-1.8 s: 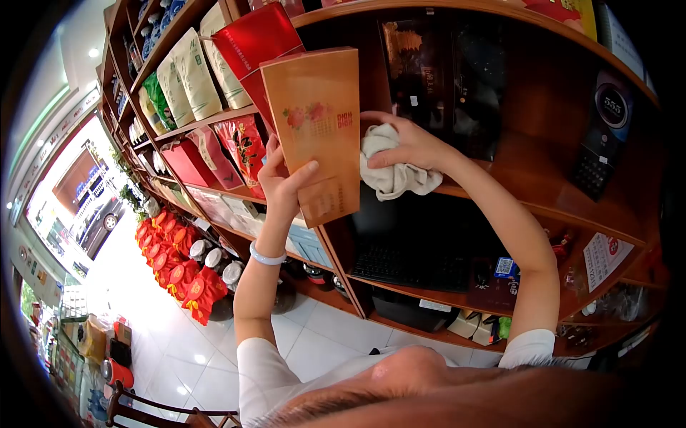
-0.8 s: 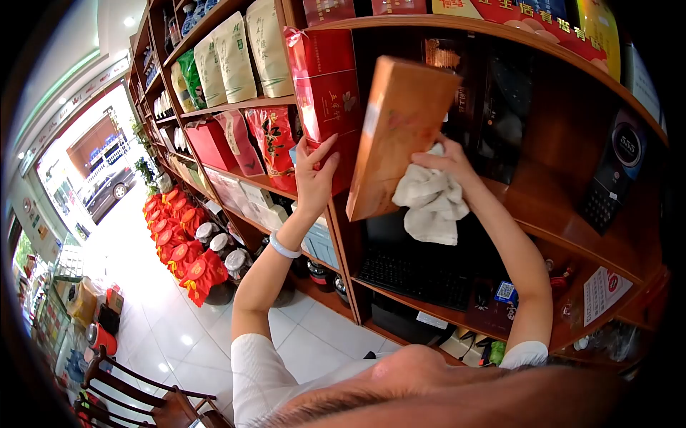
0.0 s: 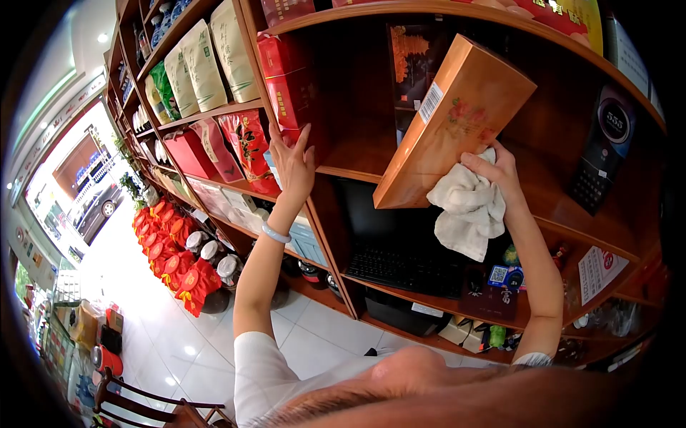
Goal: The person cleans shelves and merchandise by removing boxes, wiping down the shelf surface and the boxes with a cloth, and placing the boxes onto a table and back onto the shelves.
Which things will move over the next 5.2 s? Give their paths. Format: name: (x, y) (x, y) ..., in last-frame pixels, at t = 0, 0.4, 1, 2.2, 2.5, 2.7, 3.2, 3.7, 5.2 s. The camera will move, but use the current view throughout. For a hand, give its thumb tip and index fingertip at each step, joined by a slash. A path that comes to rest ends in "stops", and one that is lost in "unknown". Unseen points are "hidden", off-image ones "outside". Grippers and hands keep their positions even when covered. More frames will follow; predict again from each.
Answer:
tan carton with flower print: (450, 126) (433, 129) (400, 113) (359, 90) (359, 88) stops
white cloth: (468, 205) (453, 207) (434, 190) (520, 176) (520, 175) (520, 175) (516, 171) (514, 170) (511, 187)
left hand: (311, 148)/(308, 124) (319, 146)/(313, 120) (373, 176)/(356, 137) (352, 116)/(345, 102) (352, 116)/(344, 102) (351, 120)/(342, 107) (351, 121)/(343, 108) (352, 123)/(343, 109) (358, 136)/(341, 119)
right hand: (466, 156)/(465, 137) (447, 159)/(448, 141) (420, 136)/(424, 125) (523, 148)/(528, 146) (524, 148)/(529, 146) (520, 151)/(528, 145) (510, 162)/(520, 141) (517, 128)/(525, 117) (509, 190)/(515, 177)

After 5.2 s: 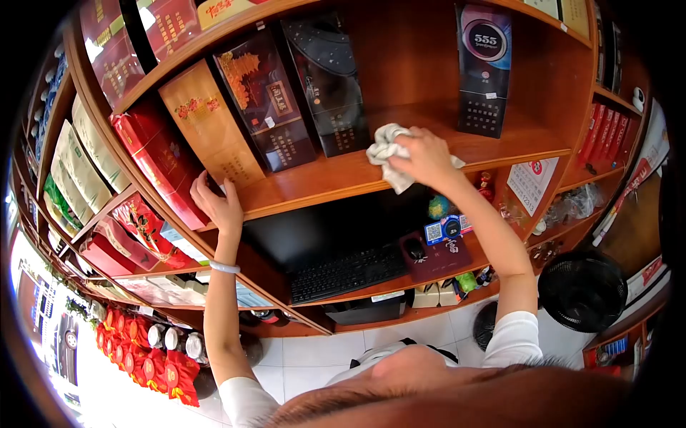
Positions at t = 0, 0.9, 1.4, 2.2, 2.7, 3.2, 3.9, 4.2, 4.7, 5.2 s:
white cloth: (392, 156) (388, 180) (387, 180) (385, 181) (384, 182) (386, 181) (393, 182) (433, 271) (454, 380) outside
dark blue 555 carton: (483, 71) (483, 70) (402, 70) (392, 70) stops
left hand: (226, 180)/(204, 172) (379, 192)/(381, 161) (377, 194)/(379, 163) (376, 195)/(379, 164) (376, 196)/(379, 163) (377, 195)/(379, 163) (383, 198)/(380, 166) (424, 265)/(429, 242) (462, 360)/(459, 366) outside
right hand: (393, 160)/(396, 143) (499, 88)/(493, 91) (418, 94)/(412, 90) (407, 95)/(402, 92) (409, 95)/(402, 93) (422, 83)/(417, 87) (442, 261)/(442, 258) (418, 384)/(421, 387) outside outside

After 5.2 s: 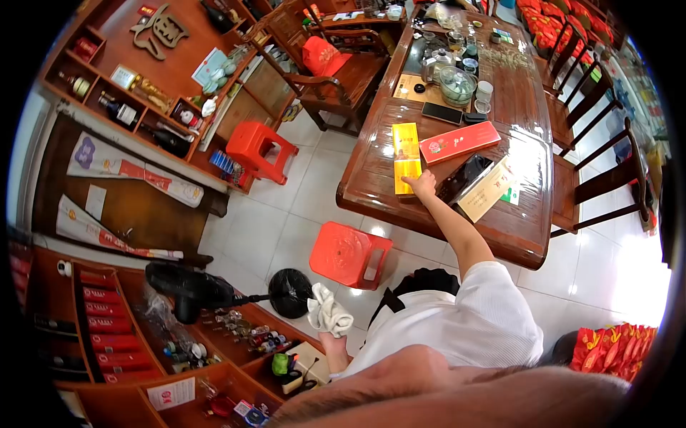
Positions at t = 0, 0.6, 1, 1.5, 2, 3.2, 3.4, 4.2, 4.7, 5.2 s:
white cloth: (328, 311) (348, 292) (336, 269) (266, 384) outside outside stops
shiny yellow carton: (406, 157) (406, 154) (346, 235) (315, 371) (262, 422) outside outside stops
left hand: (324, 317)/(324, 308) (328, 291)/(335, 282) (347, 284)/(335, 273) (267, 385)/(263, 380) outside outside stops
right hand: (405, 178)/(426, 173) (409, 181)/(419, 180) (369, 253)/(365, 244) (348, 338)/(334, 335) (276, 400)/(264, 398) outside outside outside outside outside

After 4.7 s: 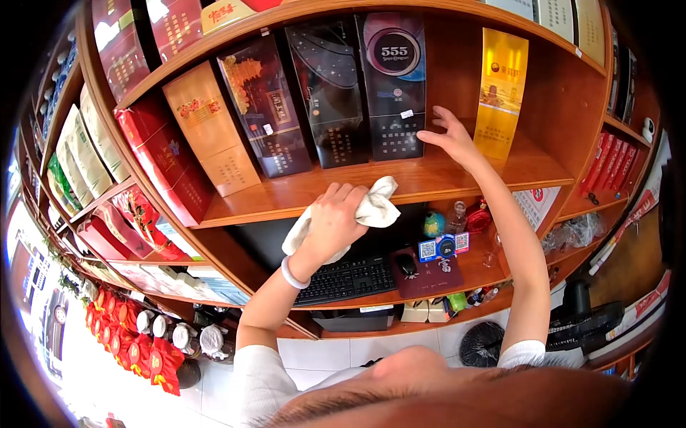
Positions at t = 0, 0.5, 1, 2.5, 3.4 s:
right hand: (422, 131)/(433, 112) (398, 135)/(399, 121) (397, 135)/(397, 121) (402, 135)/(400, 121) (469, 178)/(474, 172)

